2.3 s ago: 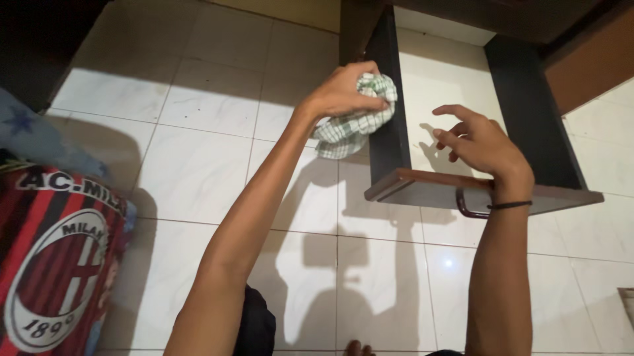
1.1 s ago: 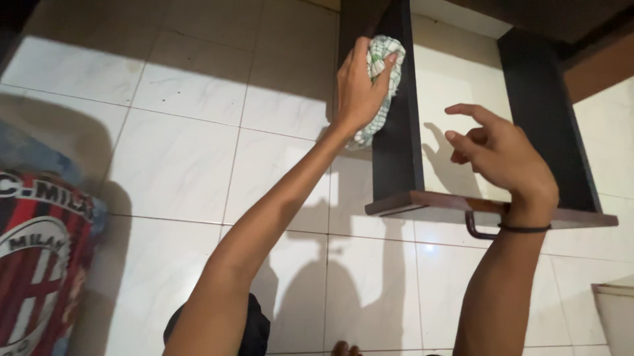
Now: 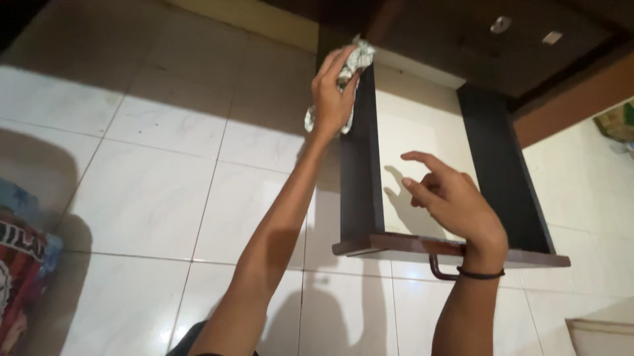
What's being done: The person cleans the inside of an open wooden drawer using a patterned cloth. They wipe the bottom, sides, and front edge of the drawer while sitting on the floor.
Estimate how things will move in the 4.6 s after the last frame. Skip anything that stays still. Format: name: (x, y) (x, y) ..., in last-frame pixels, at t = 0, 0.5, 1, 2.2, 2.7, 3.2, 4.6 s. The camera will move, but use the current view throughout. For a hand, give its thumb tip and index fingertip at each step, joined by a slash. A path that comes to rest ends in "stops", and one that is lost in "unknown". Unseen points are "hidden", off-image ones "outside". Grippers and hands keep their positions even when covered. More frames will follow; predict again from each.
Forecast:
green and white checked cloth: (353, 71) (323, 160) (332, 256) (370, 121) (344, 123) (323, 125) (342, 117)
left hand: (358, 72)/(354, 45) (339, 129)/(333, 107) (368, 233)/(358, 225) (379, 132)/(384, 110) unknown
right hand: (406, 182)/(404, 160) (405, 176)/(404, 156) (418, 175)/(414, 155) (422, 176)/(419, 158) (410, 172)/(410, 150) (404, 176)/(406, 157) (406, 179)/(405, 157)

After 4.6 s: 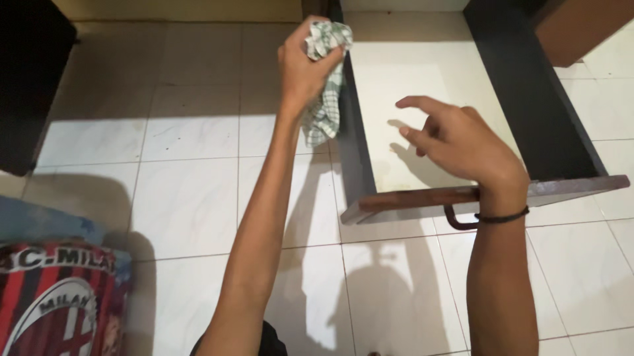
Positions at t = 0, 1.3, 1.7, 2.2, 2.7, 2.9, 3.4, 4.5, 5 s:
green and white checked cloth: (326, 81) (330, 179) (332, 161) (333, 102) (325, 51) (322, 54) (316, 135) (319, 107) (308, 51)
left hand: (341, 45)/(334, 27) (370, 173)/(374, 156) (375, 148)/(375, 128) (358, 58)/(346, 23) (337, 2)/outside (335, 4)/outside (359, 128)/(358, 101) (342, 103)/(340, 78) (315, 45)/(301, 17)
right hand: (398, 130)/(397, 105) (416, 120)/(411, 94) (420, 110)/(413, 86) (406, 118)/(403, 86) (402, 116)/(400, 92) (392, 114)/(391, 92) (401, 124)/(397, 118) (428, 108)/(426, 89) (416, 105)/(413, 85)

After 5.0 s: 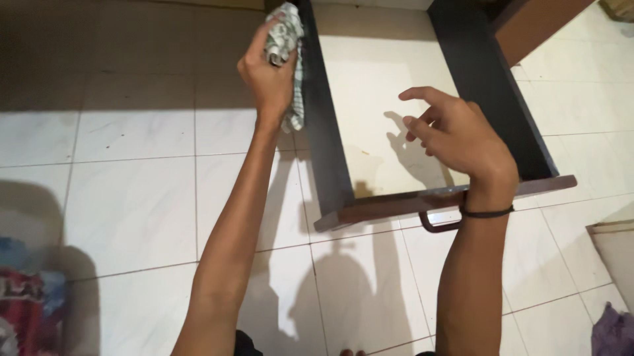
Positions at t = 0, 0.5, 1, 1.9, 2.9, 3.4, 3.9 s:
green and white checked cloth: (287, 51) (282, 48) (305, 132) (380, 109) (347, 91) (324, 153) (315, 53)
left hand: (295, 46)/(282, 13) (290, 44)/(279, 26) (328, 69)/(303, 42) (412, 102)/(396, 48) (342, 114)/(352, 74) (329, 152)/(342, 122) (322, 50)/(315, 27)
right hand: (407, 123)/(402, 100) (404, 120)/(405, 95) (416, 116)/(411, 94) (360, 141)/(417, 42) (414, 133)/(414, 98) (416, 131)/(416, 96) (410, 131)/(413, 95)

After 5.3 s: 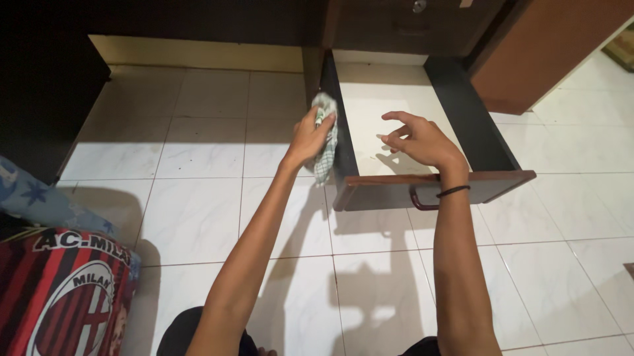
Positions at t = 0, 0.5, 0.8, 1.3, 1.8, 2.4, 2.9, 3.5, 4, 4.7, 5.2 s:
green and white checked cloth: (325, 133) (324, 97) (317, 112) (333, 107) (330, 150) (325, 157) (321, 144) (319, 115) (322, 123) (321, 155) (322, 170)
left hand: (333, 114)/(319, 103) (330, 93)/(323, 82) (322, 99)/(312, 91) (340, 100)/(330, 85) (341, 118)/(327, 130) (337, 119)/(320, 140) (332, 109)/(324, 115) (327, 119)/(323, 109) (330, 129)/(324, 118) (327, 141)/(321, 133) (326, 152)/(321, 146)

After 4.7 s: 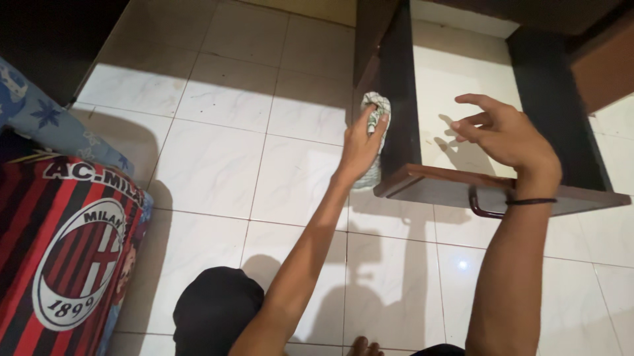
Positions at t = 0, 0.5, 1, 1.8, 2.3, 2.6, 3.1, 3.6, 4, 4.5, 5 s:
green and white checked cloth: (373, 129) (371, 145) (395, 126) (374, 179) (391, 160) (377, 177) (375, 175) (379, 167) (360, 182) (343, 188) (345, 189)
left hand: (386, 114)/(379, 103) (381, 126)/(374, 118) (407, 141)/(403, 127) (398, 154)/(395, 156) (409, 145)/(403, 149) (402, 153)/(397, 161) (395, 145)/(395, 157) (390, 144)/(394, 146) (379, 139)/(376, 151) (365, 152)/(369, 162) (369, 152)/(369, 159)

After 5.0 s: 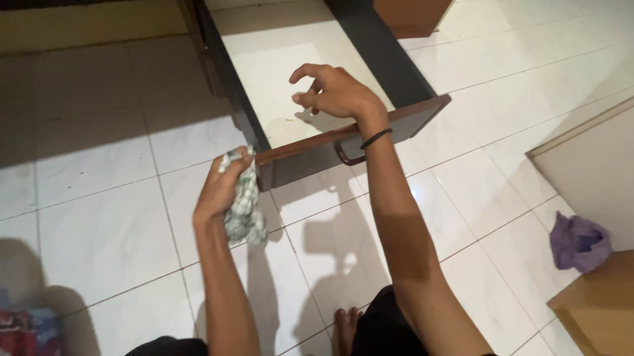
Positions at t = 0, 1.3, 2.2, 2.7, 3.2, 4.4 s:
green and white checked cloth: (244, 198) (254, 173) (253, 183) (253, 183) (254, 193) (258, 180)
left hand: (248, 155)/(252, 161) (245, 145)/(249, 161) (244, 143)/(250, 155) (242, 148)/(247, 157) (243, 156)/(247, 160) (248, 164)/(251, 167)

